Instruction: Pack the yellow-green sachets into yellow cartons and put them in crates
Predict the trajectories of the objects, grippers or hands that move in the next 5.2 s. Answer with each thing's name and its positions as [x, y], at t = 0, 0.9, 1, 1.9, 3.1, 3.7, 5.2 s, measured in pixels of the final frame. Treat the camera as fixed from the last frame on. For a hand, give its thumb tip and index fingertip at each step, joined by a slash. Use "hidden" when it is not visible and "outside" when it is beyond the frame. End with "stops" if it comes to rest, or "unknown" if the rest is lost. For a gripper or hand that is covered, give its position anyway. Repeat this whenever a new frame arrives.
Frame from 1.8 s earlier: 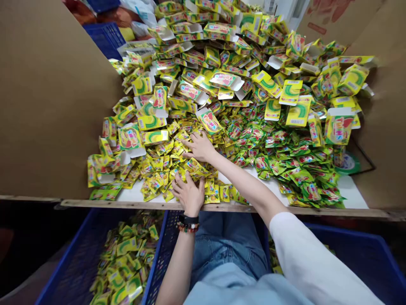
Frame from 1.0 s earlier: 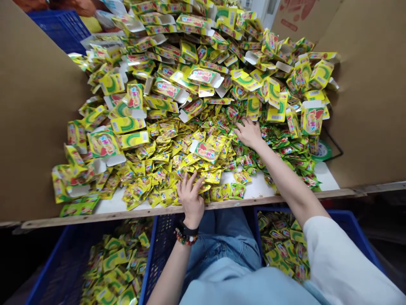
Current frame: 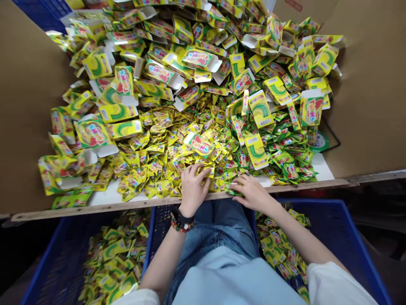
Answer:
yellow carton: [199, 144] [199, 144] [199, 144] [212, 146] [231, 184] [228, 187] hidden
bunch of yellow-green sachets: [230, 186] [221, 174] [222, 171] [250, 168] [234, 177] hidden hidden
left hand: [207, 177]/[211, 170] [219, 167]/[215, 162] [212, 166]/[209, 162] [218, 151]/[217, 148] [236, 187]/[230, 169] [236, 191]/[227, 177] [236, 184]/[235, 182]
right hand: [232, 196]/[229, 189] [223, 179]/[221, 178] [226, 173]/[224, 173] [247, 170]/[248, 166] [234, 178]/[227, 176] [227, 188]/[221, 177] [236, 170]/[242, 173]

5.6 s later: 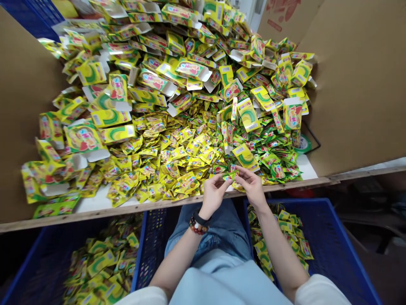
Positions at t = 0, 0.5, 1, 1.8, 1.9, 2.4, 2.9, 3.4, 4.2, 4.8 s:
yellow carton: [226, 136] [226, 136] [226, 136] [223, 170] [227, 178] [230, 187] [222, 191] [223, 190] [225, 190] [225, 194]
bunch of yellow-green sachets: [230, 176] [258, 174] [244, 184] [261, 170] [259, 169] [234, 179] hidden hidden hidden hidden
left hand: [233, 180]/[231, 179] [243, 193]/[244, 186] [240, 182]/[244, 184] [221, 178]/[223, 159] [225, 188]/[228, 164] [232, 192]/[230, 175] [229, 192]/[223, 175] [228, 192]/[225, 175] [231, 194]/[223, 183] [231, 196]/[225, 183]
right hand: [234, 177]/[235, 169] [257, 174]/[260, 170] [245, 190]/[242, 189] [261, 174]/[263, 169] [259, 174]/[261, 167] [236, 179]/[226, 175] [225, 186]/[221, 184] [228, 188]/[219, 188] [231, 187]/[225, 182] [228, 189]/[216, 182]

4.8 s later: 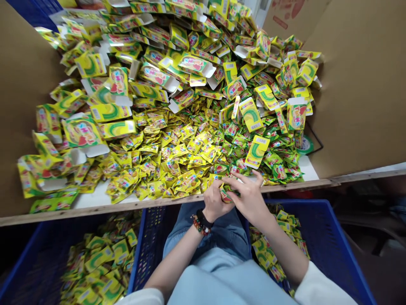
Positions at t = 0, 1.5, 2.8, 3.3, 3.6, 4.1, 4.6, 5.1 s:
left hand: [232, 195]/[226, 182] [235, 202]/[224, 193] [230, 200]/[229, 187] [233, 200]/[224, 184] [236, 199]/[228, 187] [231, 193]/[228, 179] [236, 200]/[229, 178] [227, 203]/[226, 182]
right hand: [229, 189]/[218, 181] [236, 198]/[227, 179] [224, 193]/[221, 175] [230, 187]/[224, 176] [227, 186]/[221, 178] [227, 188]/[224, 174] [231, 197]/[225, 180] [245, 213]/[236, 217]

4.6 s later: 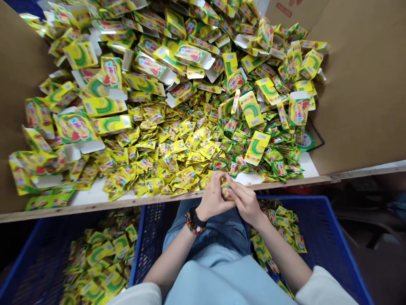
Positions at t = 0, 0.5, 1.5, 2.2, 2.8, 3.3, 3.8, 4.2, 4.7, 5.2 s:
yellow carton: [226, 190] [226, 197] [218, 186] [224, 197] [214, 198] [210, 200] [207, 202] [216, 203] [221, 194] [245, 208]
left hand: [236, 197]/[228, 175] [226, 201]/[225, 179] [214, 192]/[233, 183] [226, 210]/[231, 193] [221, 198]/[215, 180] [219, 200]/[216, 187] [210, 199]/[215, 187] [215, 199]/[221, 186] [219, 194]/[211, 177] [253, 210]/[243, 189]
right hand: [231, 194]/[224, 177] [244, 211]/[235, 214] [224, 201]/[223, 189] [244, 203]/[244, 197] [233, 205]/[226, 196] [222, 214]/[217, 202] [222, 218]/[212, 206] [214, 216]/[223, 185] [233, 196]/[228, 192] [255, 210]/[253, 203]

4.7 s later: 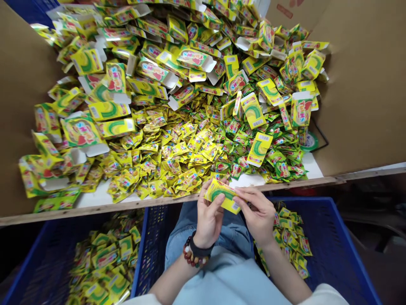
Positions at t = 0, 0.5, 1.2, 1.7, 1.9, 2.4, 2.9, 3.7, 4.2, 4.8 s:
yellow carton: [224, 196] [248, 210] hidden hidden hidden hidden hidden hidden hidden hidden
yellow carton: [259, 149] [259, 149] [259, 149] [259, 149] [259, 149] [263, 150] [242, 175] [234, 182] [230, 187] [231, 185]
bunch of yellow-green sachets: hidden hidden [221, 177] [226, 175] [229, 177] [272, 183] [266, 174] hidden hidden hidden
left hand: [223, 196]/[214, 179] [256, 212]/[246, 190] [214, 183]/[217, 176] [220, 179]/[222, 176] [223, 181]/[227, 176] [253, 150]/[269, 148] [246, 186]/[237, 163] [233, 186]/[232, 172] [235, 190]/[228, 173] [232, 189]/[232, 172]
right hand: [236, 198]/[231, 194] [258, 212]/[257, 205] [220, 181]/[226, 177] [227, 179]/[230, 174] [228, 181]/[232, 172] [271, 182]/[272, 177] [272, 175]/[273, 170] [232, 188]/[225, 182] [228, 190]/[223, 178] [229, 191]/[223, 176]

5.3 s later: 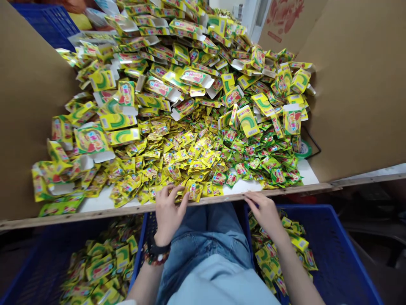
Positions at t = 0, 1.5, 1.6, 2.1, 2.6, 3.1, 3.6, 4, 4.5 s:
yellow carton: [247, 121] [246, 118] [241, 118] [222, 168] [226, 183] [238, 193] [229, 189] [229, 187] [226, 188]
bunch of yellow-green sachets: hidden [290, 184] [284, 182] [249, 168] [248, 183] [244, 191] hidden hidden hidden
left hand: [188, 194]/[185, 190] [248, 130]/[259, 123] [244, 125]/[253, 121] [220, 166]/[227, 158] [230, 183]/[236, 175] [236, 204]/[240, 184] [231, 191]/[230, 178] [234, 195]/[227, 184] [229, 192]/[225, 177]
right hand: [248, 200]/[243, 197] [293, 185]/[291, 181] [290, 183]/[287, 178] [252, 169]/[250, 165] [247, 183]/[244, 181] [247, 188]/[241, 187] [233, 191]/[225, 183] [232, 188]/[233, 171] [224, 186]/[222, 178]

